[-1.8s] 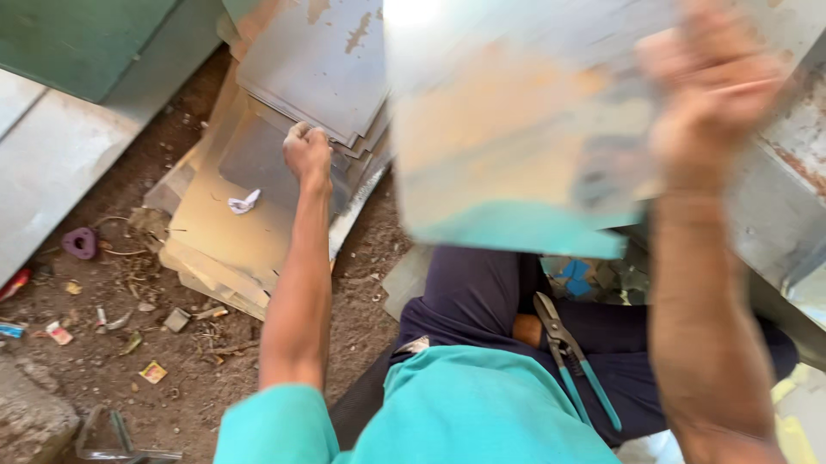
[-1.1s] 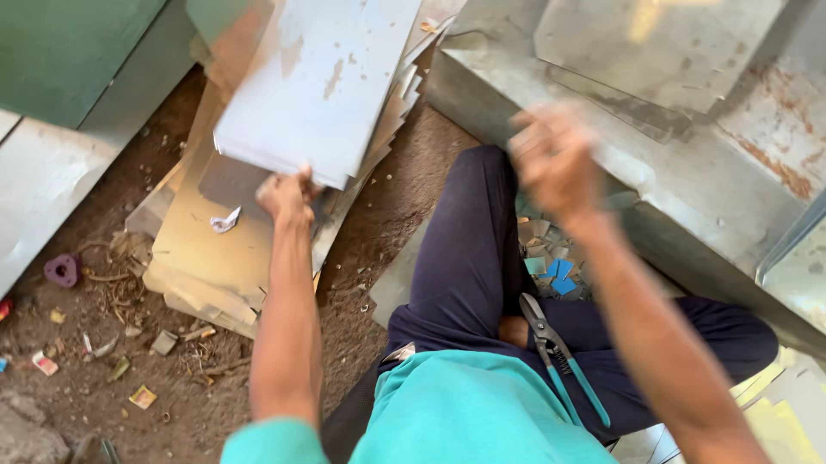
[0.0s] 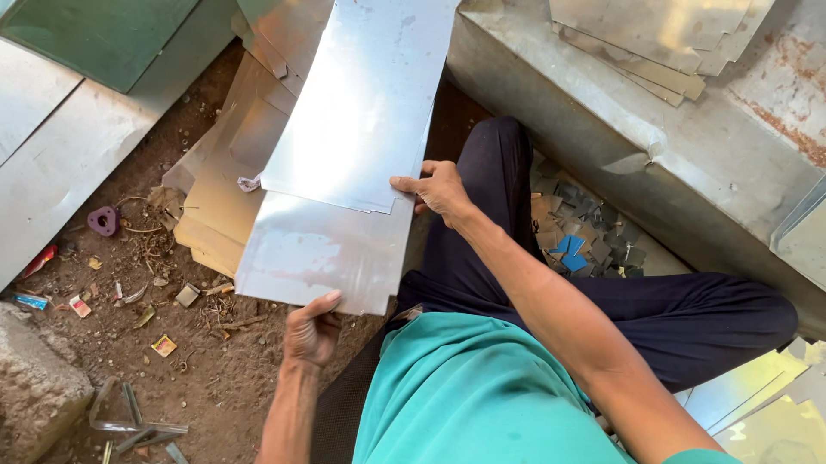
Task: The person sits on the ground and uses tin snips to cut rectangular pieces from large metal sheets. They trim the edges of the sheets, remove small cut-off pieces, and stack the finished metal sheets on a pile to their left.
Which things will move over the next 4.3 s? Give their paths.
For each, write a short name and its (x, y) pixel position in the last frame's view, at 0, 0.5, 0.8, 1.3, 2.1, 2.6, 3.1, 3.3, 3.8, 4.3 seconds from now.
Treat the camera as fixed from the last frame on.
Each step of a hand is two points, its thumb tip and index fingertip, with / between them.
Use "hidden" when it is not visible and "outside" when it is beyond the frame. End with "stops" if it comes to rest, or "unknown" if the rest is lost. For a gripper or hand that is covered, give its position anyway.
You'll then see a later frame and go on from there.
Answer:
metal sheets with brown spots: (368, 97) (370, 93) (384, 101) (725, 126) outside outside outside hidden hidden hidden
metal sheet with white patch: (329, 245) (328, 242) (313, 237) (359, 166) (533, 24) outside outside outside outside outside
smudged notched metal sheet: hidden hidden hidden hidden outside outside outside outside outside (361, 31)
left hand: (337, 296)/(327, 287) (323, 294)/(318, 287) (315, 303)/(310, 299) (333, 290)/(325, 265) (511, 141)/(512, 127) (693, 68)/(681, 66) (794, 189)/(797, 202) outside (581, 190)/(586, 190) (332, 77)/(321, 88)
right hand: (396, 182)/(406, 181) (415, 177)/(423, 179) (416, 165)/(412, 154) (822, 229)/outside outside (757, 157)/(718, 130) outside outside outside outside

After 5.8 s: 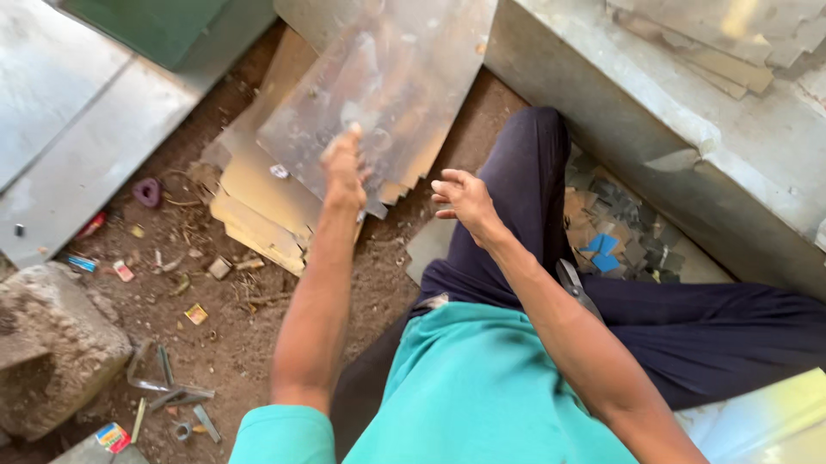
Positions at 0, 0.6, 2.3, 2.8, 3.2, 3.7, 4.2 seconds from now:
smudged notched metal sheet: (381, 97) (404, 52) outside (792, 238) stops
silver notched metal sheet: hidden hidden (356, 105) (355, 105) (406, 152) (683, 58) (713, 53)
dull grey metal sheet: hidden hidden hidden hidden hidden (364, 116) (380, 91)
left hand: (356, 135)/(359, 141) (349, 107)/(364, 105) (349, 224)/(333, 220) (303, 189)/(309, 197) (398, 291)/(405, 274) (371, 212)/(366, 204) (349, 146)/(348, 160)
right hand: (437, 186)/(444, 176) (434, 173)/(440, 165) outside (514, 222)/(517, 200) (422, 221)/(424, 203) (741, 47)/(752, 36) (512, 139)/(509, 127)

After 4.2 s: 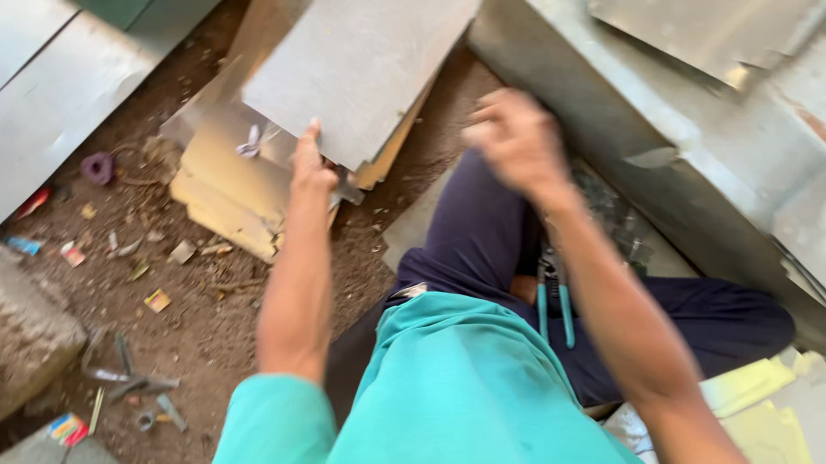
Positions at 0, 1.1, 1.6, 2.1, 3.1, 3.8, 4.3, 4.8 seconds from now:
dull grey metal sheet: (361, 64) outside outside outside outside outside outside hidden
scratched notched metal sheet: hidden (366, 68) (357, 86) (709, 37) (697, 14) stops
rust-speckled metal sheet: hidden hidden hidden (417, 31) (472, 10) (493, 147) (731, 191) outside
curved metal sheet: hidden hidden hidden (334, 0) (395, 5) (396, 50) stops
left hand: (326, 123)/(326, 138) (351, 168)/(349, 170) (409, 214)/(389, 162) (357, 82)/(355, 88) (413, 122)/(395, 74) (487, 254)/(473, 211) (534, 168)/(536, 157) (448, 105)/(411, 62)
right hand: (497, 124)/(495, 110) outside (582, 170)/(551, 108) outside (483, 142)/(491, 111) (485, 192)/(479, 170) outside outside

